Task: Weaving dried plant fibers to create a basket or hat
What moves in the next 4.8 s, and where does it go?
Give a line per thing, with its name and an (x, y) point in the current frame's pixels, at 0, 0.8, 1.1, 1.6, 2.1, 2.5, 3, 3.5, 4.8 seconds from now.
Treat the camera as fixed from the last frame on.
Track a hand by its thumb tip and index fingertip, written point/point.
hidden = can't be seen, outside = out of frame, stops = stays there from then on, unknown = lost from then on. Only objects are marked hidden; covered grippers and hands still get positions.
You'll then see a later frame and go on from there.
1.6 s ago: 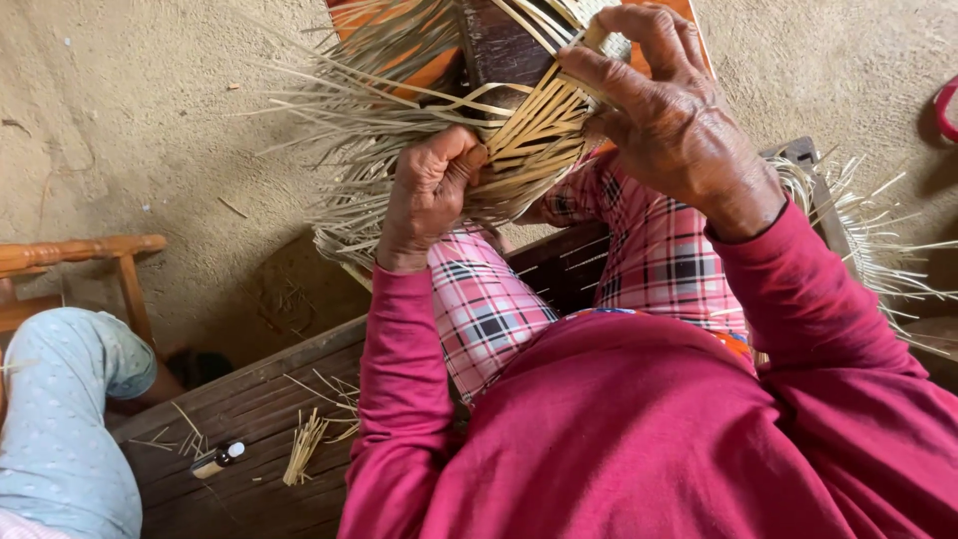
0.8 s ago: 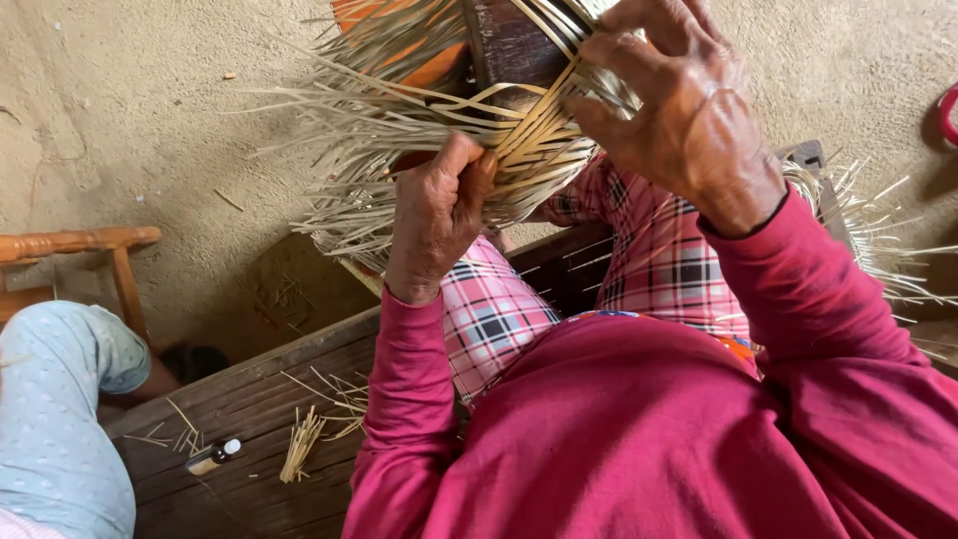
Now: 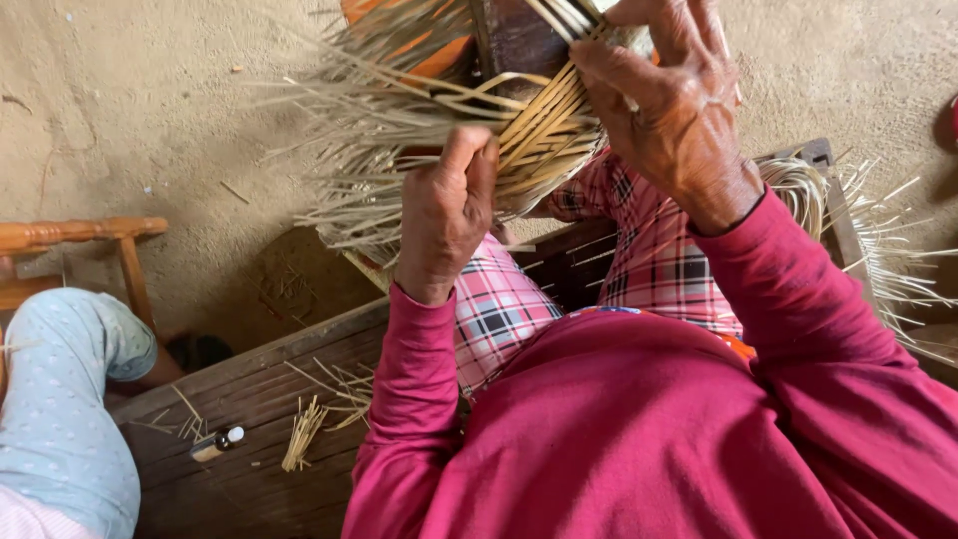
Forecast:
left hand: (491, 150)/(492, 153) (495, 150)/(494, 150) (500, 156)/(495, 153) (492, 148)/(482, 161) (494, 153)/(489, 156) (489, 160)/(489, 169) (489, 162)/(491, 156) (498, 167)/(494, 169) (506, 169)/(496, 162)
right hand: (590, 55)/(577, 55) (589, 56)/(576, 54) (588, 54)/(573, 54) (590, 55)/(577, 51) (555, 72)/(577, 57) (533, 99)/(514, 108) (511, 101)/(507, 119) (506, 111)/(522, 130) (521, 105)/(516, 122)

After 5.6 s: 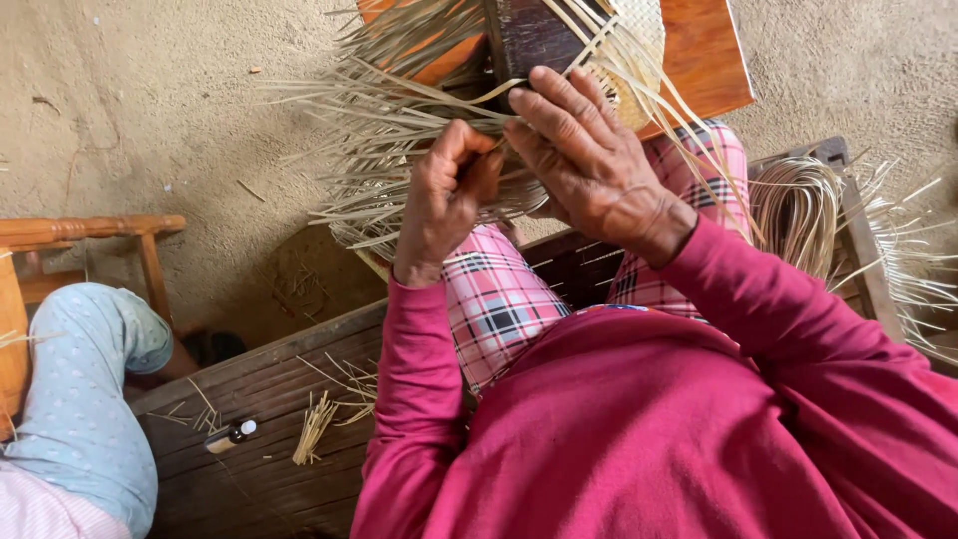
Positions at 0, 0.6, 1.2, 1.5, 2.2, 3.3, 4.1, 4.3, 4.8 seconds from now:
partly woven straw hat with loose fibers: (533, 102) (537, 87) (532, 77) (531, 81) (549, 78) (530, 82) (514, 92) stops
left hand: (499, 154)/(492, 160) (502, 137)/(499, 143) (473, 146)/(475, 147) (463, 123)/(460, 108) (533, 78)/(500, 104) (589, 40)/(538, 40) (579, 71)/outside (582, 72)/outside (570, 78)/(482, 24)
right hand: (526, 160)/(507, 125) (498, 122)/(486, 58) (489, 100)/(460, 45) (474, 100)/(450, 36) (586, 106)/outside (656, 123)/(607, 39) (608, 69)/(588, 33) (601, 40)/(588, 53) (602, 79)/(587, 60)

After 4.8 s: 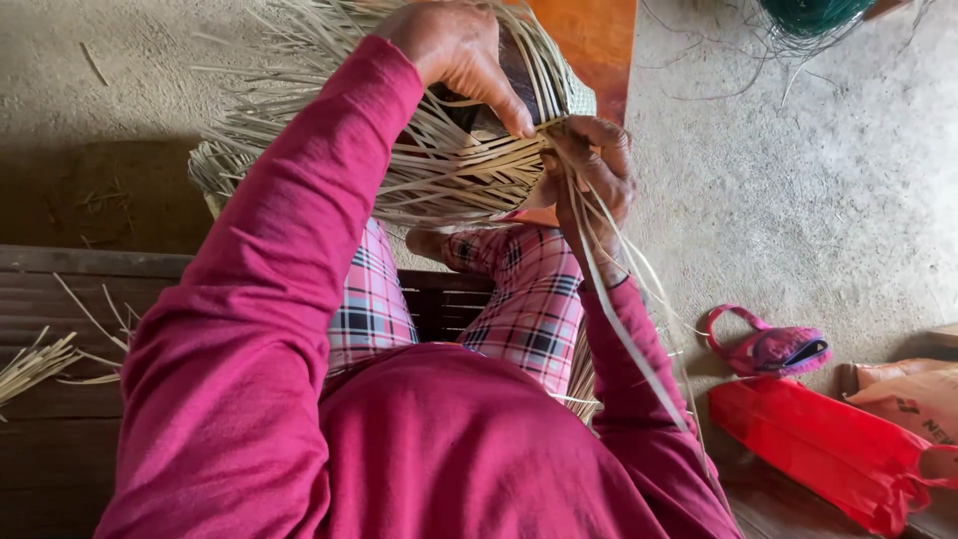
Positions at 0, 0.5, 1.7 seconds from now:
left hand: (527, 137)/(476, 57) (523, 137)/(564, 95) (526, 122)/(568, 44)
right hand: (553, 149)/(552, 128) (548, 144)/(585, 101) (544, 127)/(544, 124)

